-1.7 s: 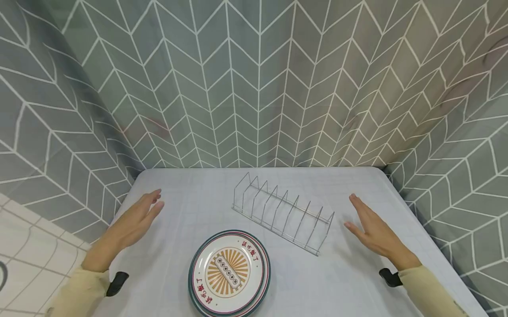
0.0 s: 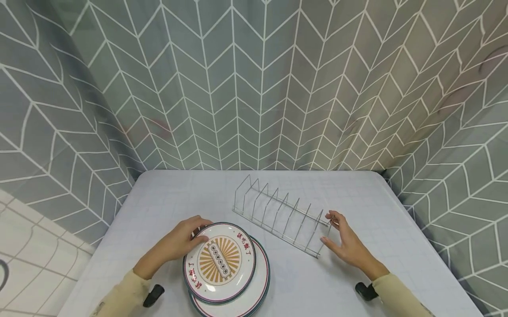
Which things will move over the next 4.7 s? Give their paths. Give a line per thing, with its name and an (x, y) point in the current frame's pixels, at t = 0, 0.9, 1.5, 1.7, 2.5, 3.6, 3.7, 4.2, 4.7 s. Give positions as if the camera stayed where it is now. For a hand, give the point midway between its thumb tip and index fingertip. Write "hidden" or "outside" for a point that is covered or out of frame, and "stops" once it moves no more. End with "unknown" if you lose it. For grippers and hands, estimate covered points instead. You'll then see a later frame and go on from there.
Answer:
small white plate with orange sunburst: (220, 261) (224, 171) (244, 174) (246, 178) (247, 181) stops
white plate with red characters: (233, 284) (233, 284) (233, 284) (233, 284) (233, 284) (233, 284) (233, 284) (233, 284) (231, 270)
left hand: (208, 234) (213, 150) (237, 155) (240, 160) (241, 167) (212, 227) (208, 237) (207, 251) (207, 256)

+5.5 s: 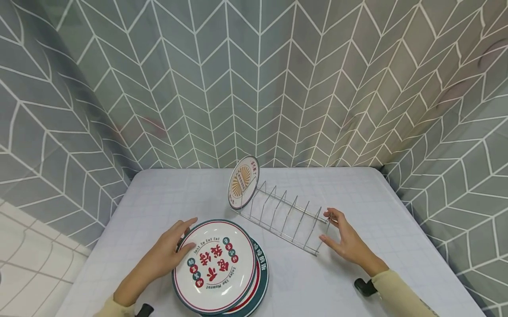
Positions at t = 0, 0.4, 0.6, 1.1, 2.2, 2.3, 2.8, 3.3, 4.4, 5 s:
white plate with red characters: (214, 266) (213, 267) (215, 269) (213, 265) (247, 158) (249, 160) (255, 169) (258, 179) (255, 185) (255, 186)
left hand: (193, 237) (194, 238) (195, 238) (197, 234) (236, 139) (240, 141) (249, 151) (253, 162) (246, 167) (247, 170)

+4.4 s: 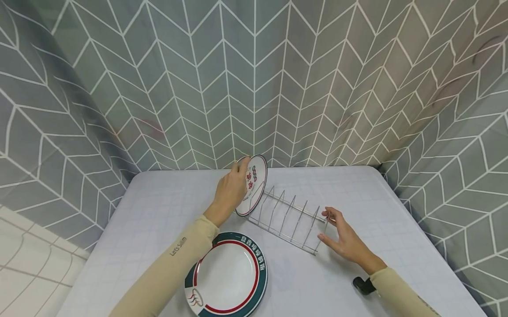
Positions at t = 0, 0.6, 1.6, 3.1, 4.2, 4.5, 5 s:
white plate with red characters: (251, 185) (250, 186) (249, 169) stops
teal-rimmed plate with red ring: (225, 276) (225, 276) (225, 276) (217, 272) (210, 247) (220, 188) (253, 161)
left hand: (243, 168) (244, 170) (200, 247) (194, 248) (189, 222) (196, 170) (242, 142)

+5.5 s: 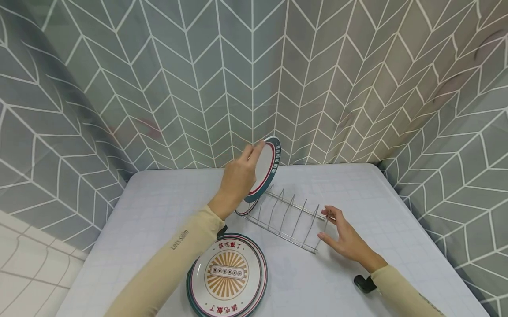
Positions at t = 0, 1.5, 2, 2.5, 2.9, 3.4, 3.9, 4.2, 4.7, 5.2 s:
teal-rimmed plate with red ring: (261, 170) (262, 187) stops
small white plate with orange sunburst: (226, 275) (226, 275) (226, 275) (226, 275) (226, 275) (226, 275) (226, 275) (227, 273) (224, 269) (223, 263)
left hand: (254, 152) (253, 174) (252, 176) (253, 176) (251, 184) (215, 234) (210, 251) (209, 255) (208, 253) (208, 244)

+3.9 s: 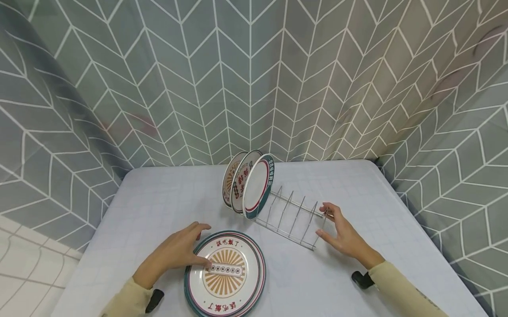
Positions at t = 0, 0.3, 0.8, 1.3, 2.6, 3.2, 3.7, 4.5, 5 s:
small white plate with orange sunburst: (225, 271) (226, 272) (223, 267) (221, 261) (225, 218) (249, 173) (265, 171) (271, 185) (271, 186)
left hand: (208, 250) (207, 254) (206, 251) (205, 242) (208, 200) (238, 153) (261, 152) (272, 169) (270, 171)

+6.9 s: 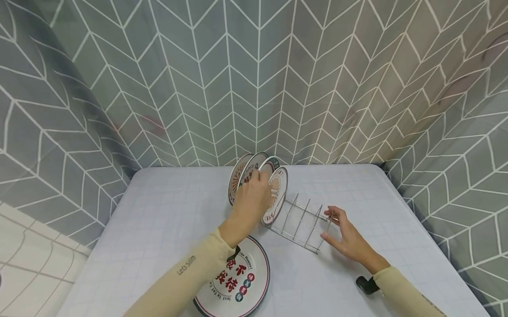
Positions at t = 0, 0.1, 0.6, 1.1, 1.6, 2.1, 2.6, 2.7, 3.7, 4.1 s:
white plate with red characters: (230, 276) (230, 276) (230, 276) (230, 273) (220, 266) (225, 263) (236, 221) (243, 202) (287, 183) (291, 190)
left hand: (265, 182) (262, 183) (213, 238) (208, 259) (199, 244) (209, 236) (215, 199) (220, 184) (279, 167) (284, 175)

